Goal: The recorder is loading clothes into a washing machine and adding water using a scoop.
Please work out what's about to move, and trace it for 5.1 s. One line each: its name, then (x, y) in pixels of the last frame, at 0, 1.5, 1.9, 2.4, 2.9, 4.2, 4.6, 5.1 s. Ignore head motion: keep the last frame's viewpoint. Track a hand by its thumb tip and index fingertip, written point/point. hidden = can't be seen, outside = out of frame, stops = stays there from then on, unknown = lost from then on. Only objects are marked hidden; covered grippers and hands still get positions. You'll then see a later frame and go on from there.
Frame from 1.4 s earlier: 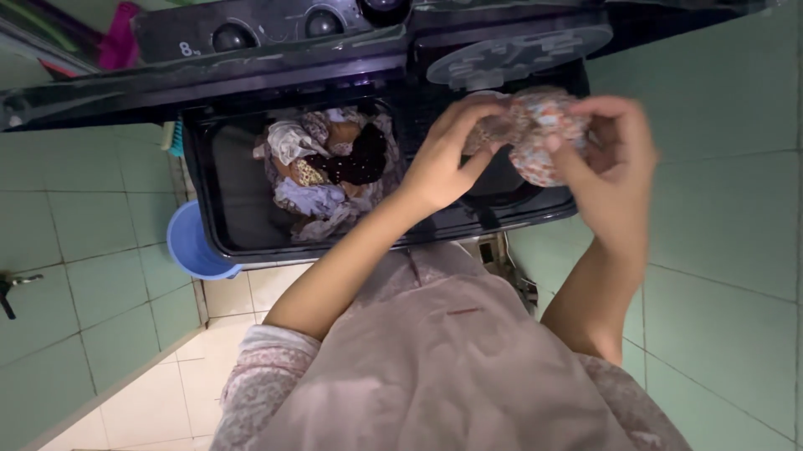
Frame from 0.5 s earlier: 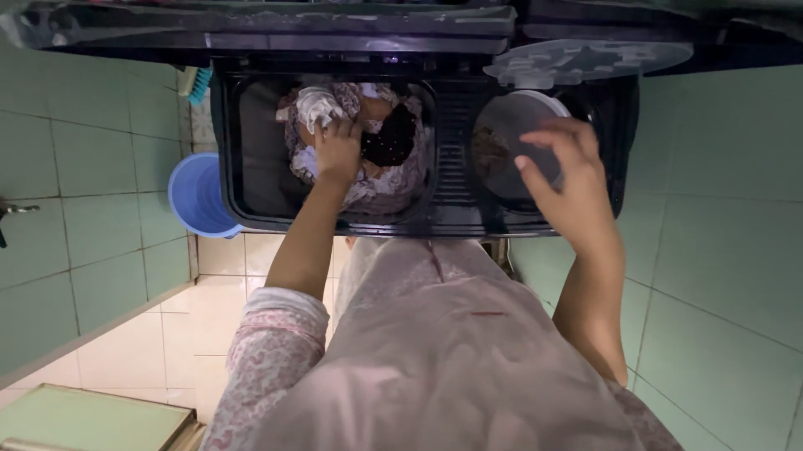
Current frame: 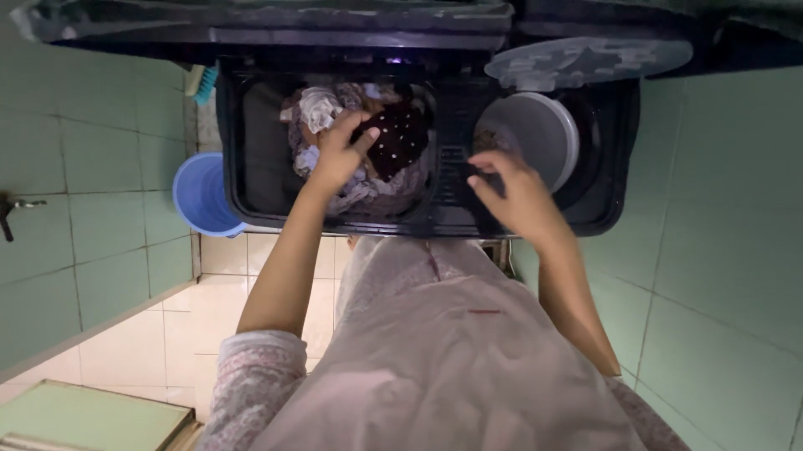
dark polka-dot garment: (397, 138) (389, 142) (619, 120) (677, 149) (565, 156) (503, 159) stops
white and pale pink garment: (321, 105) (321, 105) (321, 105) (321, 105) (321, 105) (337, 115) (352, 127) (372, 130)
left hand: (376, 134)/(370, 120) (305, 143)/(292, 123) (417, 184)/(413, 168) (654, 205)/(658, 133) (535, 148)/(543, 118) (327, 126)/(319, 111) (351, 128)/(340, 119) (365, 123)/(366, 107)
right hand: (472, 181)/(477, 158) (507, 107)/(523, 97) (725, 145)/(713, 137) (773, 166)/(797, 158) (657, 167)/(692, 154) (386, 186)/(382, 162) (388, 187)/(383, 158) (367, 151)/(376, 107)

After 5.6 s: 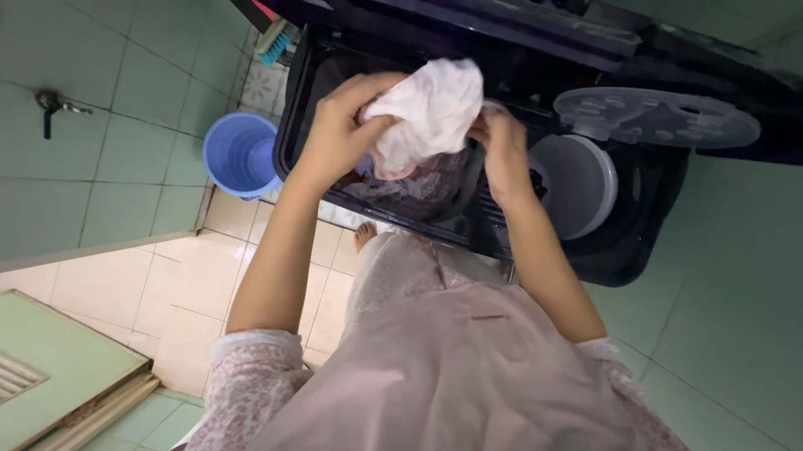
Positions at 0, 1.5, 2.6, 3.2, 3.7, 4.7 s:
white and pale pink garment: (427, 115) (422, 128) (721, 220) (559, 173) stops
plain orange garment: (422, 127) (422, 127) (422, 127) (422, 127) (398, 123) (456, 116)
left hand: (397, 128)/(404, 84) (332, 117)/(331, 105) (716, 223)/(766, 210) (471, 131)/(481, 130) (402, 144)/(400, 136) (413, 82)/(422, 70)
right hand: (494, 109)/(466, 105) (519, 122)/(512, 121) outside (601, 195)/(604, 177) (429, 170)/(431, 152) (488, 138)/(495, 116)

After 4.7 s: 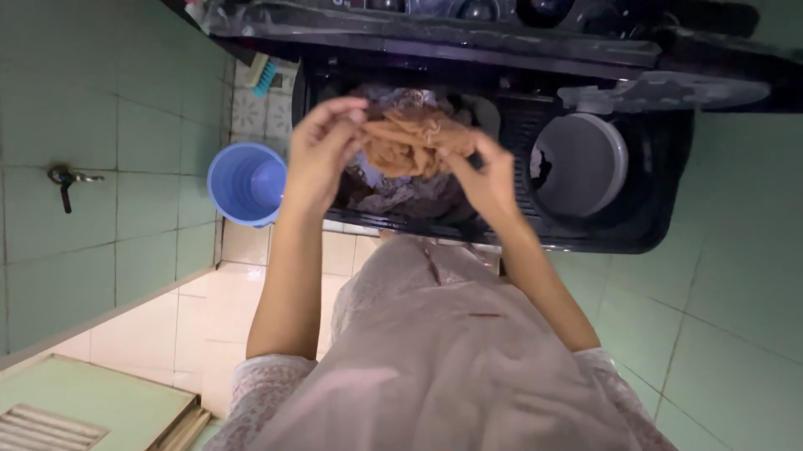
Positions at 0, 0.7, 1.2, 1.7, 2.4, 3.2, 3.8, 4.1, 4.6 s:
plain orange garment: (409, 140) (451, 120) (591, 178) (684, 203) (561, 165) stops
yellow garment with red flowers: (438, 188) (438, 188) (438, 188) (438, 188) (438, 188) (397, 169) (425, 168) (426, 152) (466, 192)
left hand: (356, 120)/(362, 106) (271, 122)/(282, 117) (511, 198)/(525, 189) (712, 231)/(734, 227) (420, 162)/(428, 150) (400, 179)/(399, 177) (403, 171)/(403, 157) (297, 146)/(292, 123) (389, 182)/(385, 165)
right hand: (445, 154)/(447, 132) (593, 110)/(581, 115) (645, 197)/(727, 142) (694, 188)/(729, 163) (515, 190)/(512, 172) (443, 191)/(442, 178) (423, 183)/(422, 162) (518, 133)/(518, 103) (549, 160)/(542, 143)

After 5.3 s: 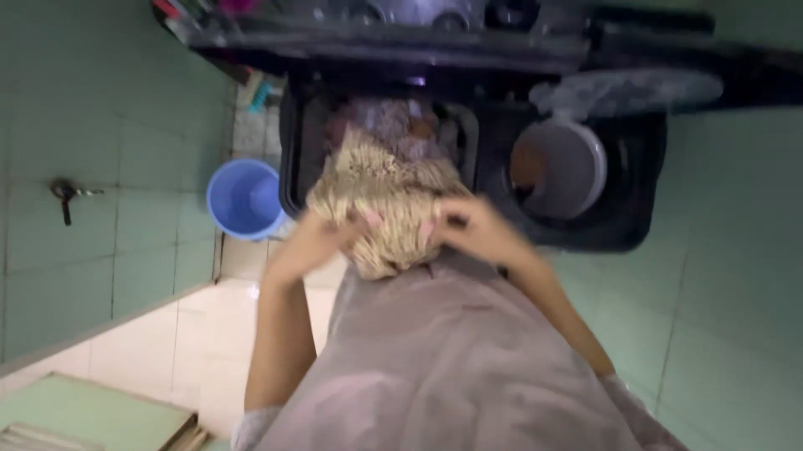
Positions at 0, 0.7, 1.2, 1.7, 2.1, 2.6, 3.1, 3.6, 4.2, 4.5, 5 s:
yellow garment with red flowers: (389, 207) (644, 162) (613, 179) (543, 164) (543, 164) (543, 164) (543, 164) hidden hidden hidden hidden
pink and blue small-print garment: hidden hidden (403, 134) (403, 134) (403, 134) (411, 134) (421, 143) (410, 127) (429, 153) (434, 140) (551, 152)
left hand: (374, 222)/(376, 210) (561, 211)/(590, 164) (584, 165)/(580, 151) (412, 152)/(414, 144) (403, 163)/(398, 145) (410, 146)/(415, 144) (427, 138)/(429, 114) (314, 104)/(325, 77) (347, 115)/(365, 105) (371, 130)/(383, 118) (564, 123)/(590, 114)
right hand: (429, 234)/(429, 218) (761, 197)/(772, 188) (668, 201)/(690, 179) (532, 189)/(539, 171) (427, 198)/(427, 179) (454, 212)/(453, 197) (413, 176)/(435, 134) (513, 103)/(513, 76) (529, 138)/(523, 121) (513, 128)/(500, 111) (614, 152)/(615, 114)

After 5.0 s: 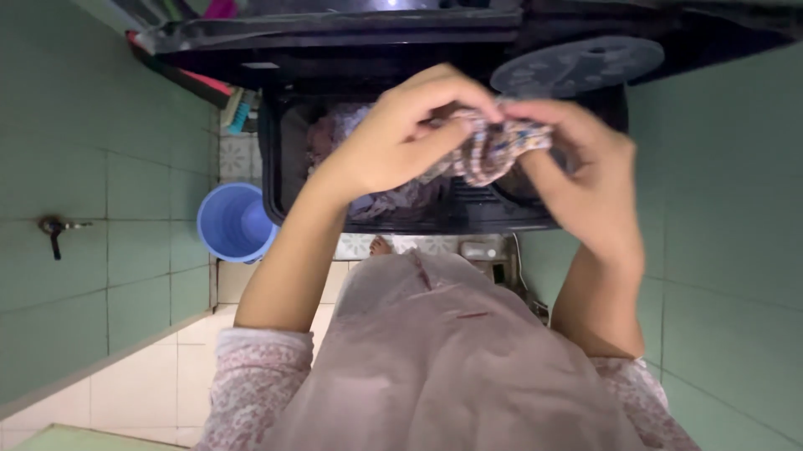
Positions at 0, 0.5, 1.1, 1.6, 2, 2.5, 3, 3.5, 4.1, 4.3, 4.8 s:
pink and blue small-print garment: (489, 147) (585, 127) (537, 152) (506, 168) (506, 168) (506, 168) (506, 168) (506, 168) hidden hidden hidden
white garment with red and orange flowers: hidden hidden hidden (364, 165) (364, 165) (384, 168) (371, 160) (401, 122) (627, 182) (627, 200) (549, 189)
left hand: (466, 122)/(487, 111) (595, 127)/(613, 101) (416, 143)/(420, 128) (378, 205)/(369, 188) (386, 206)/(382, 170) (394, 173)/(385, 169) (325, 152)/(336, 145) (264, 143)/(247, 117) (587, 205)/(588, 168) (608, 186)/(630, 158) (556, 187)/(569, 167)
right hand: (523, 146)/(515, 108) (625, 141)/(655, 96) (503, 169)/(507, 135) (385, 202)/(380, 190) (388, 214)/(386, 199) (397, 211)/(394, 189) (374, 186)/(379, 152) (470, 114)/(448, 89) (793, 236)/(773, 217) (794, 243)/(786, 228) (623, 203)/(624, 187)

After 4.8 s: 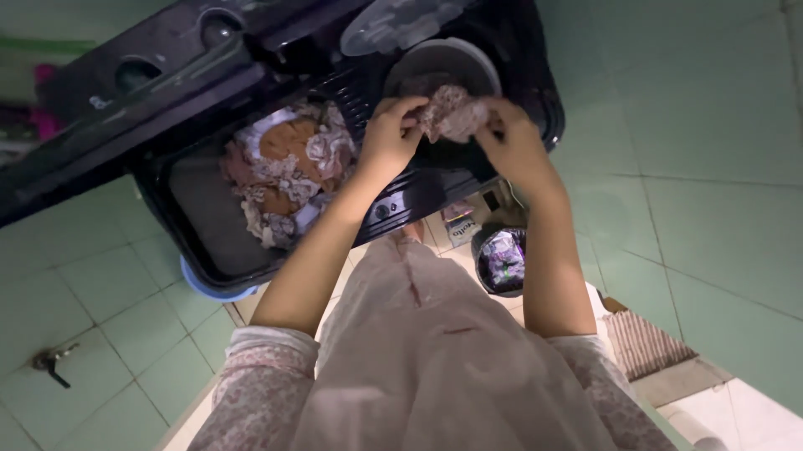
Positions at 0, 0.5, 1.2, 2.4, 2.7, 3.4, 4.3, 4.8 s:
white garment with red and orange flowers: (452, 115) (430, 112) (430, 112) (430, 112) (430, 112) hidden hidden hidden
white garment with orange print: hidden hidden (324, 194) (293, 142) (299, 151) (336, 135) (415, 121) (415, 121)
left hand: (419, 126)/(422, 99) (285, 175)/(284, 159) (295, 198)/(285, 186) (191, 223)/(166, 202) (191, 259)/(157, 234) (207, 210)/(198, 196) (364, 163)/(366, 140) (251, 199)/(247, 182)
right hand: (486, 119)/(485, 99) (395, 143)/(384, 129) (302, 175)/(291, 163) (264, 157)/(249, 128) (311, 116)/(314, 86) (333, 154)/(330, 128) (447, 130)/(445, 117) (315, 175)/(309, 167)

